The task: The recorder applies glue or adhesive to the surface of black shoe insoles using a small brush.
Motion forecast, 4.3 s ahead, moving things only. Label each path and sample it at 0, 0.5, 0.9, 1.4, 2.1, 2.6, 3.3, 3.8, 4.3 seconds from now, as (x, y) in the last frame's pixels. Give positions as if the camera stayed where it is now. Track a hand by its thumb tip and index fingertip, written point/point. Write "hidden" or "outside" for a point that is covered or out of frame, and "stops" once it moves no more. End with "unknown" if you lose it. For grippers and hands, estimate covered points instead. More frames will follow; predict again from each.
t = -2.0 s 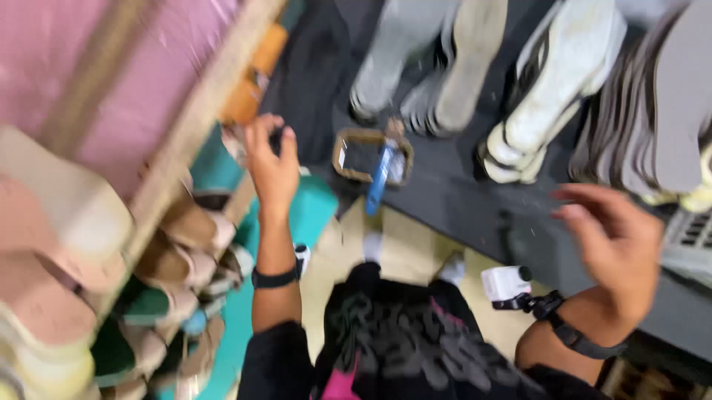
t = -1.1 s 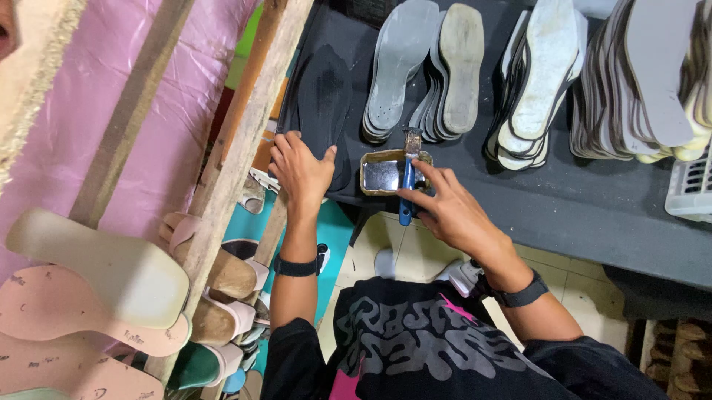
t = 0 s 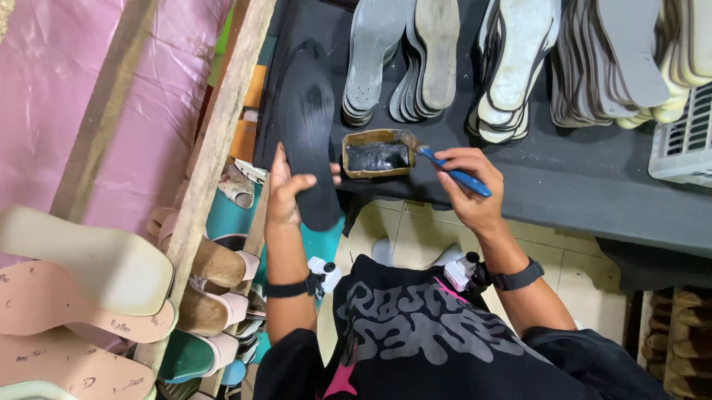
blue-handled glue brush: (442, 163) (404, 171) (414, 170) (408, 171) (470, 152) (482, 146) (505, 138) (483, 164) (517, 149)
black pointed insole: (308, 139) (294, 183) (295, 184) (305, 179) (362, 161) (423, 170) (429, 169) (428, 163) (438, 168)
left hand: (311, 178)/(307, 139) (308, 211)/(299, 168) (303, 192)/(314, 168) (291, 172)/(330, 155) (324, 156)/(376, 147) (373, 158)/(412, 168) (342, 149)/(407, 142) (354, 146)/(413, 157) (367, 143)/(421, 150)
right hand: (442, 170)/(449, 163) (404, 178)/(405, 171) (413, 178)/(418, 172) (410, 176)/(413, 167) (472, 163)/(478, 152) (452, 158)/(457, 146) (467, 148)/(477, 136) (451, 187)/(453, 168) (476, 166)/(483, 153)

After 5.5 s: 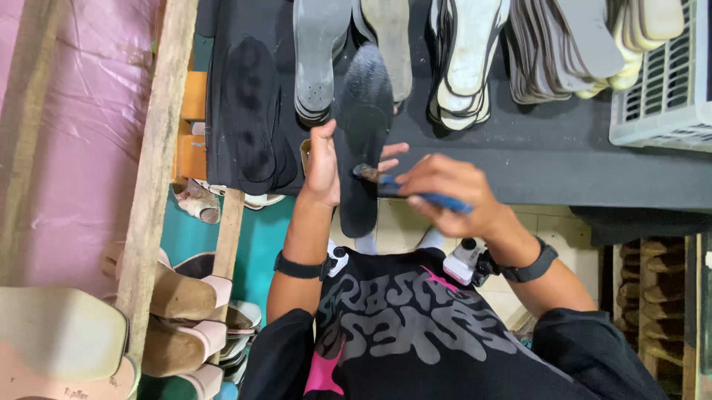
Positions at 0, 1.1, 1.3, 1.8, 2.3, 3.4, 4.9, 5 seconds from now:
blue-handled glue brush: (409, 189) (473, 172) (479, 221) (588, 164) (638, 200) (609, 302) (642, 252) (624, 270)
black pointed insole: (363, 139) (419, 128) (432, 130) (499, 155) (521, 180) (530, 161) (531, 146) (525, 143)
left hand: (329, 117)/(379, 109) (387, 108)/(430, 109) (397, 105)/(446, 103) (476, 135)/(508, 133) (494, 161)/(527, 162) (504, 144)/(542, 133) (503, 129)/(548, 116) (497, 129)/(543, 113)
right hand: (412, 206)/(404, 198) (469, 180)/(472, 171) (475, 233)/(476, 225) (574, 174)/(591, 164) (620, 211)/(642, 207) (610, 320)/(613, 308) (631, 258)/(651, 256) (618, 275)/(630, 274)

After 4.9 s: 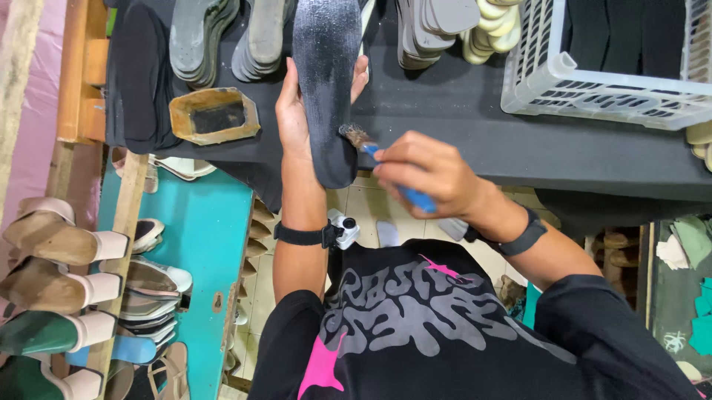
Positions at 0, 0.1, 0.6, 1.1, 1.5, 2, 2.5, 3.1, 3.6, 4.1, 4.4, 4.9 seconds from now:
blue-handled glue brush: (386, 167) (379, 188) (392, 142) (375, 215) (397, 104) (368, 209) (379, 110) (392, 119) (309, 142) (274, 196) (257, 143) (266, 180)
black pointed insole: (328, 78) (319, 74) (329, 88) (313, 95) (339, 113) (322, 114) (333, 123) (302, 125) (264, 105) (165, 86) (137, 92) (125, 90)
left hand: (288, 58)/(334, 43) (281, 58)/(325, 40) (286, 77)/(331, 59) (271, 84)/(307, 60) (298, 100)/(326, 77) (281, 106)/(311, 84) (299, 116)/(328, 92) (262, 111)/(302, 96) (228, 89)/(266, 72) (121, 72)/(155, 47) (95, 81)/(131, 53) (78, 81)/(115, 52)
right hand: (386, 176)/(384, 167) (384, 196)/(371, 188) (378, 146)/(375, 138) (353, 221)/(347, 215) (374, 111)/(372, 101) (352, 230)/(348, 225) (362, 131)/(353, 122) (353, 122)/(351, 115) (251, 144)/(235, 133) (192, 199)/(185, 193) (157, 150)/(157, 138) (180, 198)/(169, 189)

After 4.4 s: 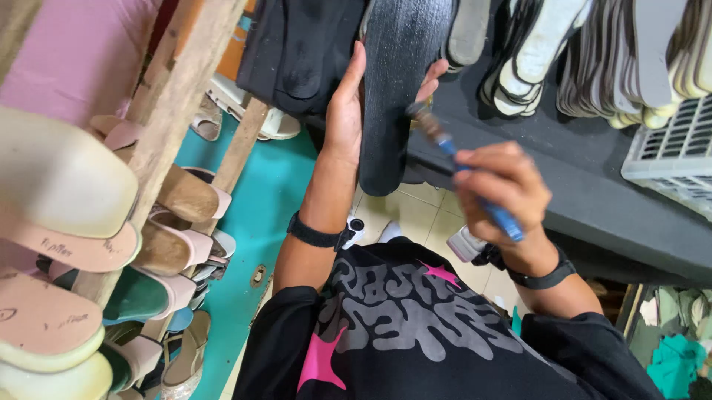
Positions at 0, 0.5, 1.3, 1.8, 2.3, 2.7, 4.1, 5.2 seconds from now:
blue-handled glue brush: (463, 169) (445, 204) (421, 107) (394, 115) (374, 109) stops
black pointed insole: (395, 78) (372, 67) (328, 94) (356, 90) (498, 140) (597, 188) outside outside
left hand: (358, 47)/(413, 33) (328, 35)/(388, 22) (288, 82)/(332, 69) (320, 74)/(357, 60) (490, 107)/(510, 106) (608, 152)/(607, 155) outside outside
right hand: (465, 177)/(474, 166) (430, 222)/(433, 213) (419, 116)/(415, 101) (405, 159)/(401, 117) (575, 174)/(592, 152) (661, 221)/(675, 206) outside outside

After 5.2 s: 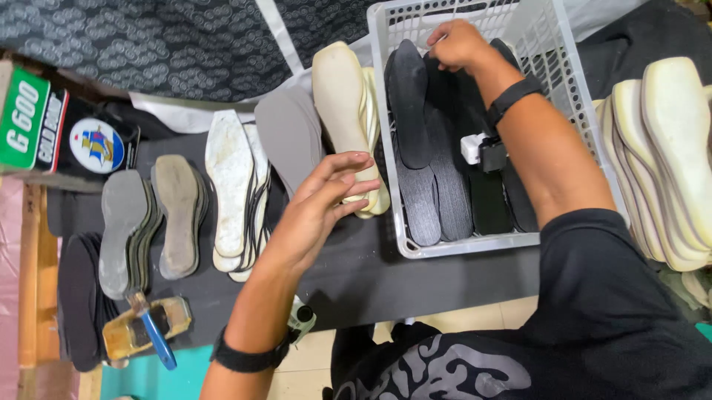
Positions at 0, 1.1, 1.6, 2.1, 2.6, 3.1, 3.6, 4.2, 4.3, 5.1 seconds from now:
blue-handled glue brush: (152, 330) (152, 330) (152, 330) (152, 330) (152, 330) (192, 299) (193, 293) (186, 299) (181, 301) (187, 306)
black pointed insole: (81, 300) (81, 300) (81, 300) (81, 300) (81, 300) (109, 278) (111, 275) (96, 309) (93, 313) (119, 329)
left hand: (346, 179)/(364, 160) (165, 362)/(198, 324) outside/(123, 361) outside/(19, 392) (88, 323)/(54, 322) (90, 322)/(49, 326) (93, 316)/(49, 326) (42, 357)/(31, 338) (35, 373)/(16, 347) (55, 391)/(37, 352)
right hand: (431, 55)/(428, 45) (407, 88)/(388, 78) (403, 42)/(387, 26) (273, 256)/(255, 214) (133, 360)/(93, 355) (146, 361)/(110, 363) (139, 359)/(110, 357) (97, 365)/(90, 355) (90, 369)/(87, 359) (94, 363)/(86, 360)

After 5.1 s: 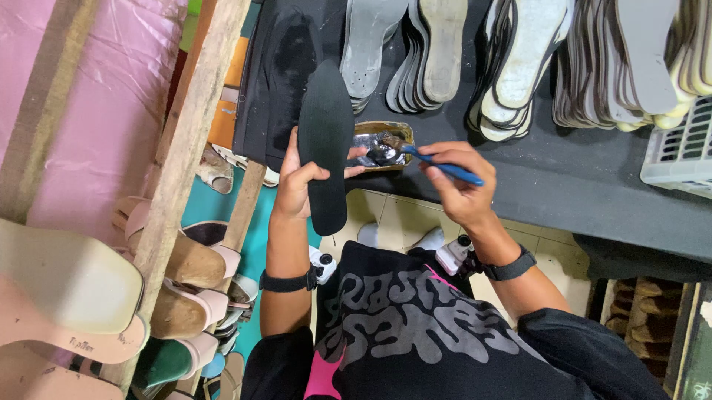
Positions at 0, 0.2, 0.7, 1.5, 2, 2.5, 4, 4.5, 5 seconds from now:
blue-handled glue brush: (431, 161) (418, 164) (455, 164) (470, 135) (430, 217) (494, 157) (476, 227) (466, 197) (510, 158)
black pointed insole: (326, 147) (327, 146) (342, 156) (409, 160) (404, 156) (426, 175) (420, 163) (421, 165) (438, 170)
left hand: (323, 177)/(320, 122) (322, 153)/(319, 116) (296, 140)/(345, 113) (384, 140)/(424, 122) (351, 129)/(425, 120) (396, 144)/(454, 141) (388, 126)/(438, 118) (393, 130)/(433, 123) (412, 133)/(460, 129)
right hand: (426, 169)/(431, 162) (420, 173)/(422, 164) (453, 172)/(455, 165) (469, 150)/(481, 141) (435, 238)/(438, 230) (501, 183)/(512, 175) (483, 243)/(484, 235) (471, 221)/(470, 207) (508, 174)/(516, 170)

